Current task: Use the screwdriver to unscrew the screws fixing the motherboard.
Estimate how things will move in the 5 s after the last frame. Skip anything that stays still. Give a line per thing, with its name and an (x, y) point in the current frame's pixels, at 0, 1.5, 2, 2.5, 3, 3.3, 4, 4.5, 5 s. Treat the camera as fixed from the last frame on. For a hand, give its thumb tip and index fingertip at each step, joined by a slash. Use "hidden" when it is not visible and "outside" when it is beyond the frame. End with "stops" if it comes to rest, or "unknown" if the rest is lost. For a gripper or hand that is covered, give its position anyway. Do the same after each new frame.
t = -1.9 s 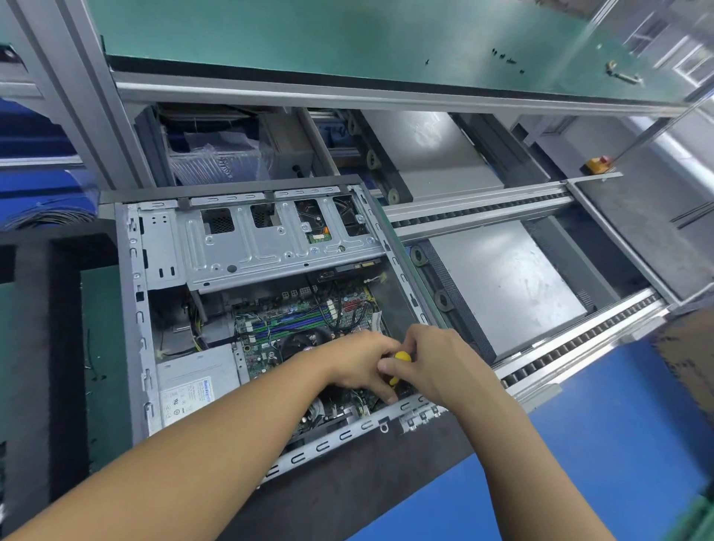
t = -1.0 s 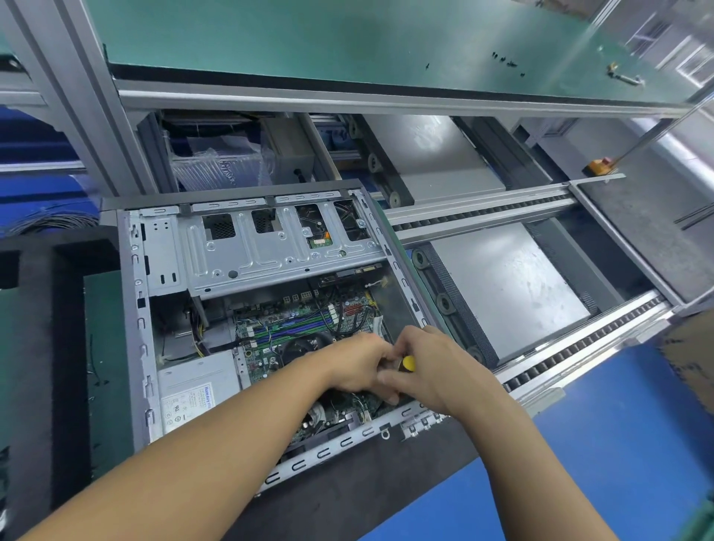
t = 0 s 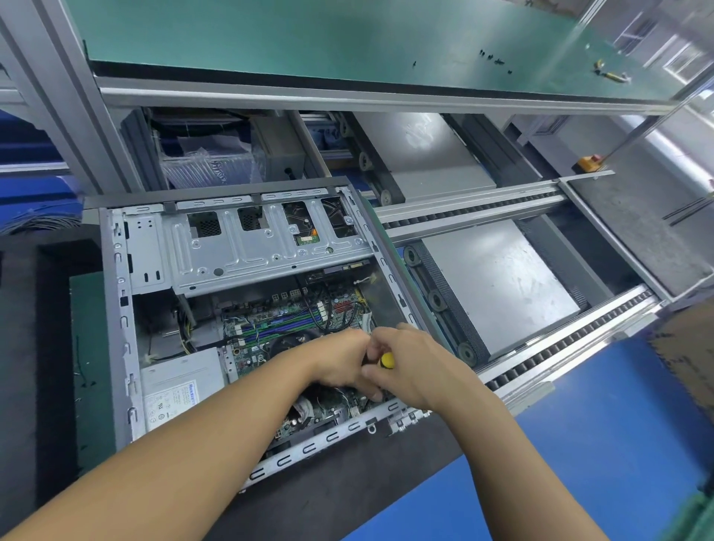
yellow-handled screwdriver: (386, 361) (384, 356) (384, 359) (377, 376) (374, 370) (384, 357) (374, 370) (380, 374) (383, 373)
left hand: (381, 397)/(375, 376) (382, 400)/(376, 374) (373, 388)/(374, 370) (362, 387)/(362, 378) (379, 397)/(383, 375) (376, 394)/(376, 372) (378, 397)/(374, 377) (380, 397)/(376, 376) (366, 365)/(386, 356)
right hand: (369, 364)/(371, 357) (365, 352)/(372, 346) (366, 354)/(375, 349) (387, 364)/(371, 355) (377, 345)/(381, 343) (369, 353)/(379, 344) (380, 353)/(374, 356) (382, 352)/(378, 350) (387, 351)/(383, 347)

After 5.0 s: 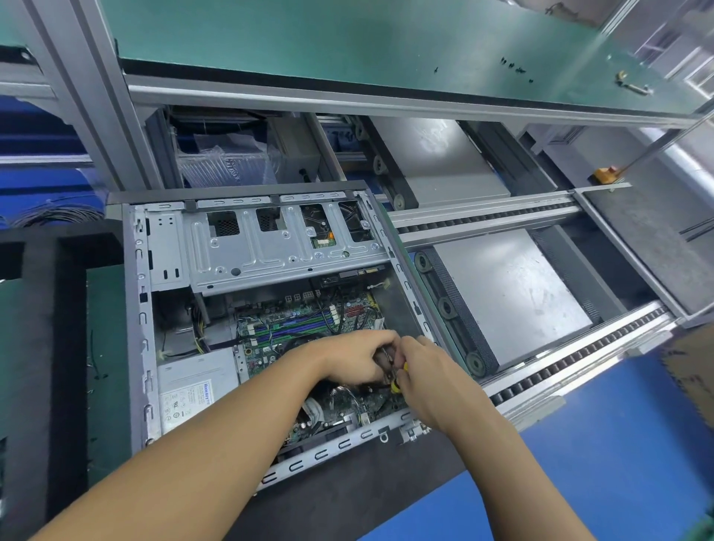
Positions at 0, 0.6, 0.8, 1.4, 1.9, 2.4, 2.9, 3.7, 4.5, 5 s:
yellow-handled screwdriver: (396, 382) (434, 326) (433, 320) (409, 287) (142, 339) outside (6, 452) (425, 317) (405, 342) (403, 376)
small metal screw: hidden hidden (360, 325) (213, 344) outside hidden hidden hidden hidden hidden
left hand: (378, 372)/(399, 364) (355, 286)/(379, 307) (350, 291)/(382, 316) (322, 301)/(332, 298) (29, 386)/(38, 354) outside/(72, 534) (28, 480)/(69, 496) (315, 333)/(317, 369) (366, 339)/(375, 343) (391, 382)/(390, 375)
right hand: (401, 359)/(397, 355) (455, 309)/(451, 313) (454, 304)/(450, 307) (435, 271)/(433, 272) (172, 328)/(179, 328) (11, 436)/(16, 435) (40, 433)/(46, 430) (457, 276)/(447, 277) (388, 345)/(395, 336) (402, 363)/(396, 363)

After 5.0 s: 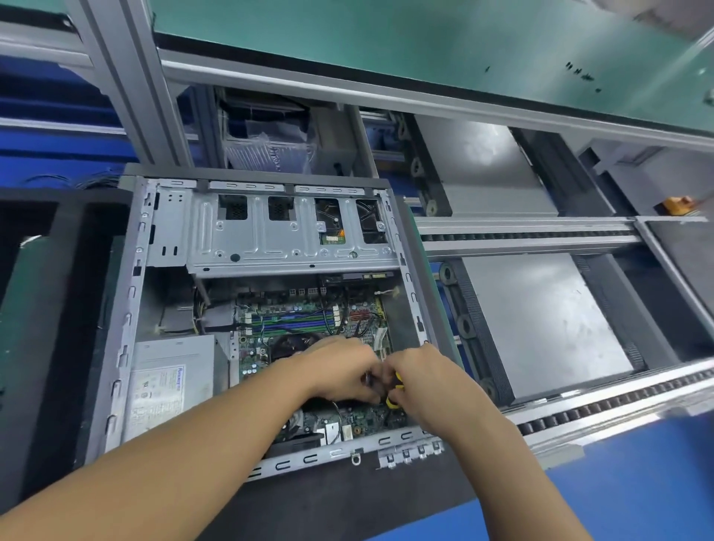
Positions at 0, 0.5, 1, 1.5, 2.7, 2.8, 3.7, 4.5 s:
yellow-handled screwdriver: (393, 396) (396, 392) (396, 395) (401, 404) (400, 407) (401, 406) (403, 384) hidden
left hand: (381, 400)/(383, 391) (390, 409)/(384, 390) (391, 413)/(391, 389) (395, 415)/(395, 398) (393, 415)/(389, 402) (393, 418)/(391, 406) (393, 410)/(392, 398) (395, 405)/(412, 403)
right hand: (394, 382)/(387, 380) (397, 388)/(384, 387) (398, 395)/(385, 395) (379, 372)/(397, 368) (387, 378)/(409, 369) (393, 372)/(418, 371) (410, 387)/(401, 368) (410, 378)/(408, 358)

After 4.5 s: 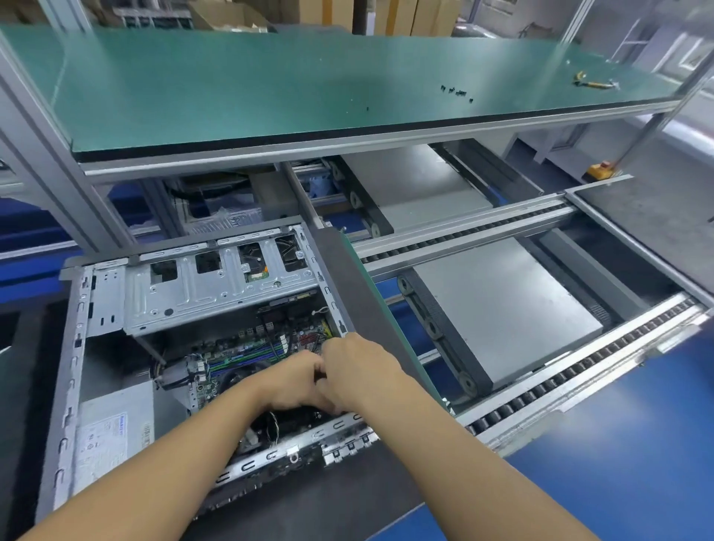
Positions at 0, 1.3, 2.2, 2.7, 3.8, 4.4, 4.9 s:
yellow-handled screwdriver: hidden (332, 390) (332, 374) (332, 394) (333, 391) (333, 379) (332, 384)
right hand: (333, 372)/(333, 357) (323, 367)/(332, 354) (325, 373)/(334, 357) (322, 370)/(326, 354) (326, 366)/(327, 355) (334, 375)/(324, 364) (335, 381)/(322, 368)

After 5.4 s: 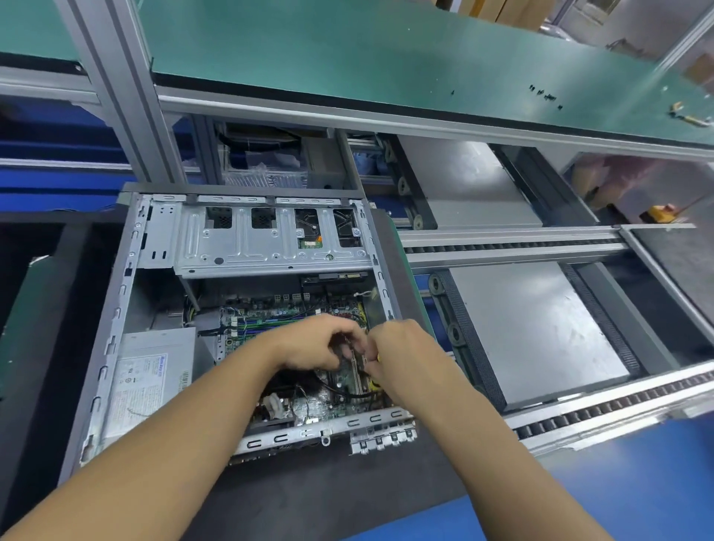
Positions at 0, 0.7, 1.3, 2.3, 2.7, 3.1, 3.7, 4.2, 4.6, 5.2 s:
yellow-handled screwdriver: (373, 382) (388, 311) (273, 260) (77, 287) (241, 300) (241, 299) (240, 304) (237, 306) (236, 307) (231, 304)
left hand: (333, 362)/(363, 350) (341, 322)/(348, 343) (189, 301)/(207, 286) outside/(25, 348) (190, 298)/(207, 302) (209, 319)/(225, 318) (217, 326)/(228, 324) stops
right hand: (369, 356)/(371, 354) (400, 288)/(401, 293) (296, 215)/(298, 228) (85, 235)/(89, 248) (261, 250)/(260, 269) (234, 303)/(234, 293) (235, 308)/(229, 296) (233, 310)/(225, 301) (232, 310)/(225, 303) (224, 308)/(222, 302)

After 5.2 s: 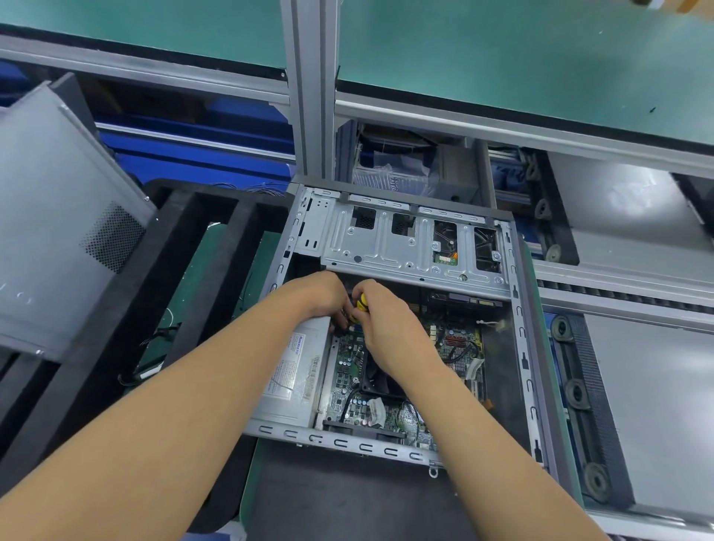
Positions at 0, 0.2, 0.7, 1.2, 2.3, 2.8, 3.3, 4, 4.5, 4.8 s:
yellow-handled screwdriver: (361, 303) (364, 302) (366, 305) (364, 306) (356, 312) (353, 289) (363, 289) stops
left hand: (341, 314)/(349, 323) (341, 312)/(352, 320) (345, 313)/(354, 322) (345, 311)/(355, 324) (342, 315)/(345, 317) (351, 312)/(348, 307) (354, 309)/(351, 301) (361, 318)/(354, 303) (357, 312)/(356, 303) (351, 311)/(356, 300)
right hand: (355, 306)/(354, 300) (358, 306)/(355, 298) (360, 308)/(358, 301) (359, 310)/(357, 306) (350, 288)/(347, 275) (345, 292)/(346, 281) (364, 292)/(354, 284) (346, 281)/(357, 277) (350, 283)/(356, 275) (350, 286)/(358, 275)

